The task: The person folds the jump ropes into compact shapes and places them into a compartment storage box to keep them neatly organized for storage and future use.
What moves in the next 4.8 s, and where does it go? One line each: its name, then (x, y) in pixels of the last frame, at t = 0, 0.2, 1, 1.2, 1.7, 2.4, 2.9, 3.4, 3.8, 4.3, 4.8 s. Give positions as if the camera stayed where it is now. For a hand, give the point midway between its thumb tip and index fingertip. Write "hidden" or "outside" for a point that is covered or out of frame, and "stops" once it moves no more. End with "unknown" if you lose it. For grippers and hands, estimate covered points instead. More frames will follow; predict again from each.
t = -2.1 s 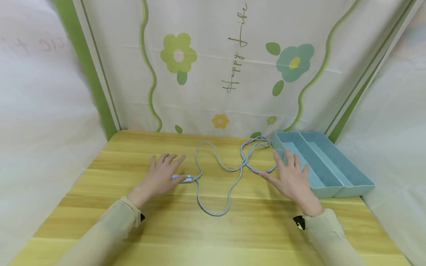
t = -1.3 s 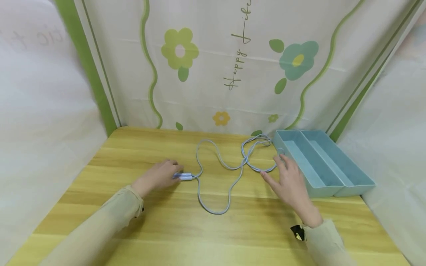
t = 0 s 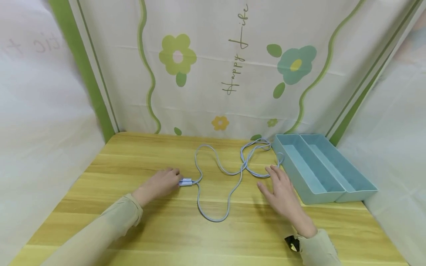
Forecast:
light blue jump rope: (198, 181) (198, 181) (200, 180) (200, 180) (201, 178) (205, 174) (217, 173) (226, 170) (225, 165) (226, 167) (228, 168)
left hand: (179, 185) (179, 185) (182, 186) (183, 187) (185, 185) (190, 181) (204, 180) (216, 175) (214, 169) (214, 171) (211, 172)

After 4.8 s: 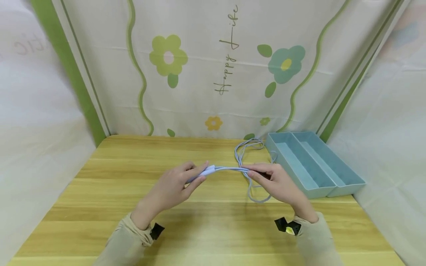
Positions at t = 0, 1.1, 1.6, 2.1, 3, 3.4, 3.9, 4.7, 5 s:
light blue jump rope: (222, 168) (222, 167) (221, 160) (218, 154) (220, 153) (217, 152) (218, 158) (220, 163) (220, 164)
left hand: (206, 173) (203, 173) (203, 168) (202, 165) (204, 166) (203, 165) (211, 169) (216, 173) (215, 174)
right hand: (246, 173) (248, 171) (249, 166) (238, 169) (242, 163) (233, 172) stops

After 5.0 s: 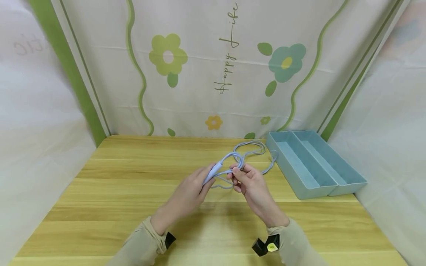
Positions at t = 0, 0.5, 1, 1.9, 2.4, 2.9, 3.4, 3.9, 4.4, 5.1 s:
light blue jump rope: (220, 163) (221, 168) (218, 168) (217, 168) (214, 164) (211, 159) (205, 158) (203, 159) (211, 171) (218, 177)
left hand: (215, 173) (216, 176) (210, 181) (211, 184) (210, 183) (211, 179) (207, 171) (203, 173) (203, 175) (212, 178)
right hand: (231, 170) (233, 170) (230, 173) (232, 171) (227, 171) (208, 187) (215, 192) (220, 198) (224, 190) (230, 185)

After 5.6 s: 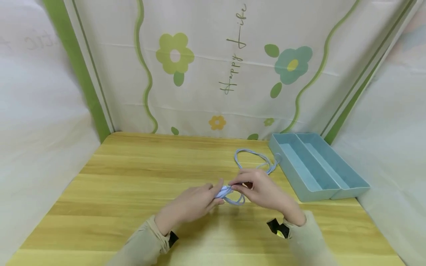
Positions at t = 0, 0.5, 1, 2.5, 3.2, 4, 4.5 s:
light blue jump rope: (226, 191) (224, 190) (226, 186) (210, 163) (212, 166) (213, 171) (216, 175)
left hand: (224, 192) (224, 194) (225, 182) (208, 169) (210, 172) (208, 179) (210, 186)
right hand: (230, 190) (225, 181) (224, 170) (214, 193) (215, 191) stops

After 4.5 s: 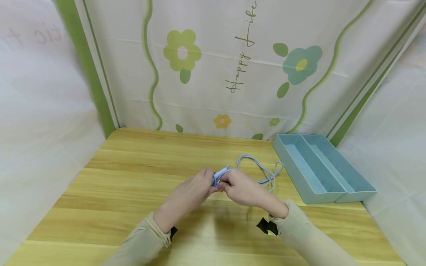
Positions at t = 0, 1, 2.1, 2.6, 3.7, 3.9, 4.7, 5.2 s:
light blue jump rope: (221, 174) (219, 185) (230, 190) (229, 188) (213, 164) (212, 166) (213, 171) (228, 180)
left hand: (215, 186) (217, 192) (226, 196) (229, 186) (215, 172) (215, 172) (212, 178) (224, 189)
right hand: (221, 189) (226, 194) (229, 179) (231, 174) (217, 189) (219, 189) (225, 186) (232, 195)

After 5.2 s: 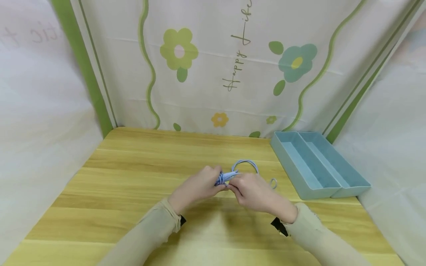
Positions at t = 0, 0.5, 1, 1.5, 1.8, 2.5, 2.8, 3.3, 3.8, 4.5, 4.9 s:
light blue jump rope: (226, 177) (231, 187) (237, 195) (239, 195) (239, 191) (239, 191) (239, 190) (238, 191) (232, 185) (219, 164) (214, 157)
left hand: (223, 187) (232, 197) (239, 202) (238, 200) (239, 195) (239, 191) (237, 187) (238, 189) (233, 186) (217, 165) (214, 159)
right hand: (231, 192) (237, 194) (241, 193) (242, 190) (241, 186) (243, 181) (243, 176) (242, 173) (242, 172) (239, 173) (237, 179)

